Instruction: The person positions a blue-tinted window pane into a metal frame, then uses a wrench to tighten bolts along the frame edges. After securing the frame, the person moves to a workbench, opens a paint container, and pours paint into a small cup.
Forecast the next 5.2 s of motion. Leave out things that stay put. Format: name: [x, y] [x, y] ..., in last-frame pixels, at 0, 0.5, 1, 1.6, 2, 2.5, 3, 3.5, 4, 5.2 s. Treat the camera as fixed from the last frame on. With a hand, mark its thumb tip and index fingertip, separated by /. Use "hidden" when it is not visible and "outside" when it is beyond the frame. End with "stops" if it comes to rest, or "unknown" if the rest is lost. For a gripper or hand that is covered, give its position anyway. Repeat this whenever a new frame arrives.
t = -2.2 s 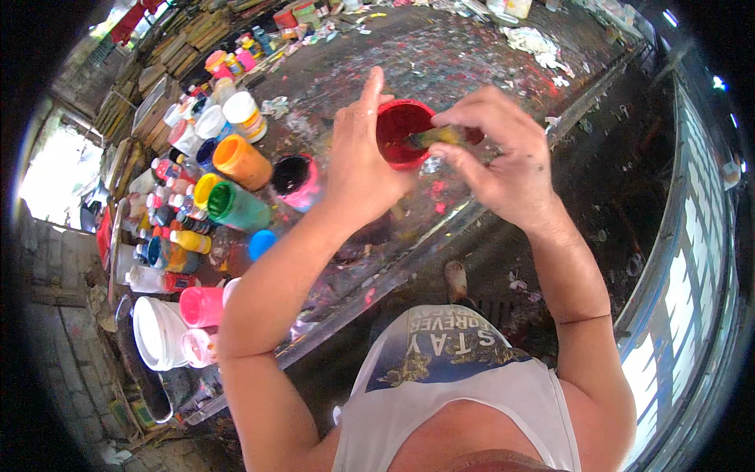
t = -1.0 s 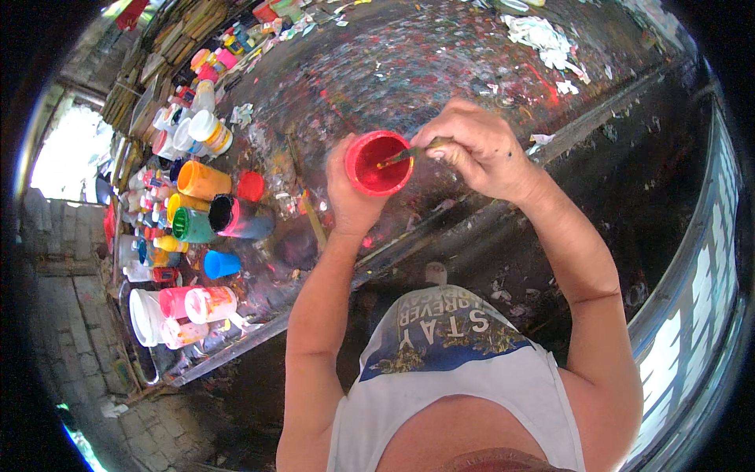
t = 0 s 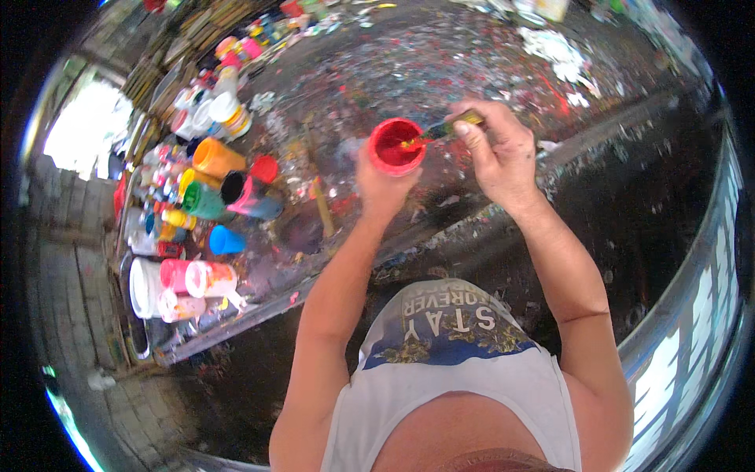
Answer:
paint-stained stirring tool: [441, 130] [409, 135] stops
large white bucket: [152, 288] [152, 288] [152, 288] [152, 288] [152, 288] [157, 299] [103, 276] [103, 169] outside [348, 34]
round white bucket lid: [138, 288] [138, 288] [141, 298] [111, 317] [144, 374] [168, 411] [145, 394] [150, 316] [282, 232] [361, 130]
left hand: [425, 168]/[391, 133] [334, 233]/[311, 211] [142, 316]/[137, 312] [111, 341]/[110, 339] [141, 398]/[143, 395] [170, 428]/[172, 427] [149, 421]/[150, 414] [144, 373]/[135, 344] [294, 285]/[285, 274] [318, 47]/[322, 35]
right hand: [466, 124]/[462, 109] [406, 141]/[404, 103] [300, 239]/[291, 221] [163, 293]/[155, 289] [138, 291]/[138, 282] [141, 295]/[145, 293] [93, 280]/[87, 270] [71, 140]/[65, 121] unknown

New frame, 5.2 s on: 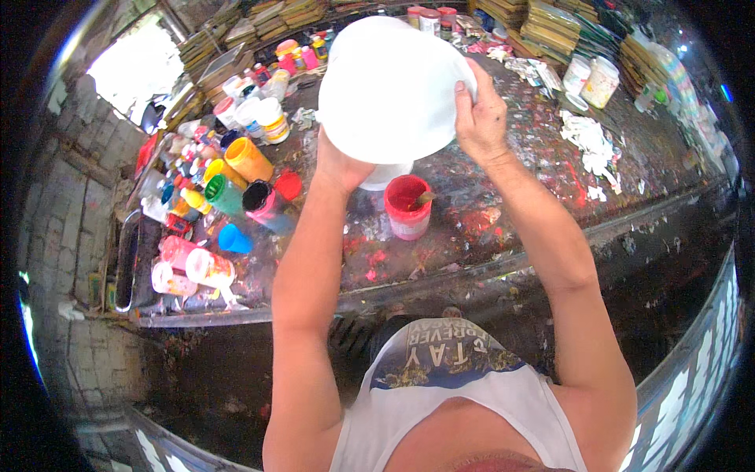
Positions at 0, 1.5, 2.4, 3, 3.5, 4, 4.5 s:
large white bucket: [393, 91] [381, 113] [377, 112] [394, 102] [387, 109] [390, 116] [401, 118]
left hand: [362, 104]/[369, 87] [364, 185]/[348, 142] [361, 187]/[353, 158] [372, 175]/[354, 150] [360, 186]/[350, 167] [367, 191]/[353, 165] [372, 192]/[357, 163]
right hand: [460, 83]/[465, 58] [448, 126]/[448, 114] [453, 137]/[451, 119] [476, 139]/[477, 109] [464, 150]/[466, 124] [468, 153]/[471, 127] [470, 151]/[477, 130]

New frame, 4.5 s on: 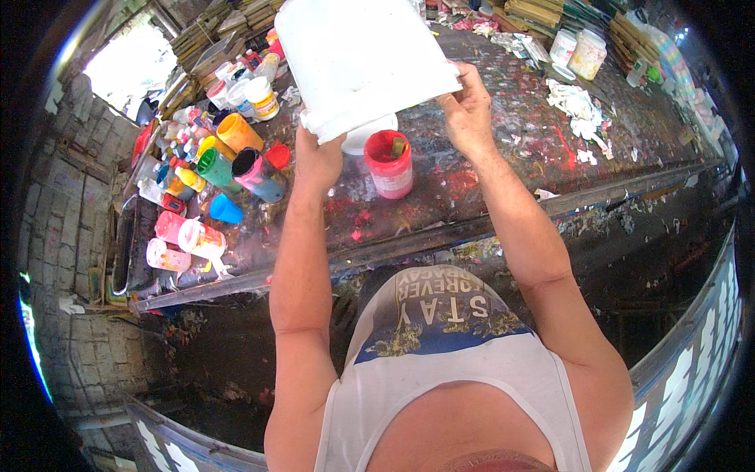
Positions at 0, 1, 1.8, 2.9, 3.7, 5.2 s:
large white bucket: [366, 61] [364, 66] [348, 65] [362, 77] [376, 79] [380, 85]
left hand: [342, 129]/[328, 104] [337, 123]/[330, 96] [334, 120]/[329, 106] [341, 132]/[335, 115] [346, 124]/[331, 100] [347, 109]/[330, 86]
right hand: [432, 84]/[437, 64] [433, 82]/[439, 62] [453, 93]/[446, 60] [517, 162]/[527, 164] [449, 91]/[445, 76] [449, 88]/[447, 68]

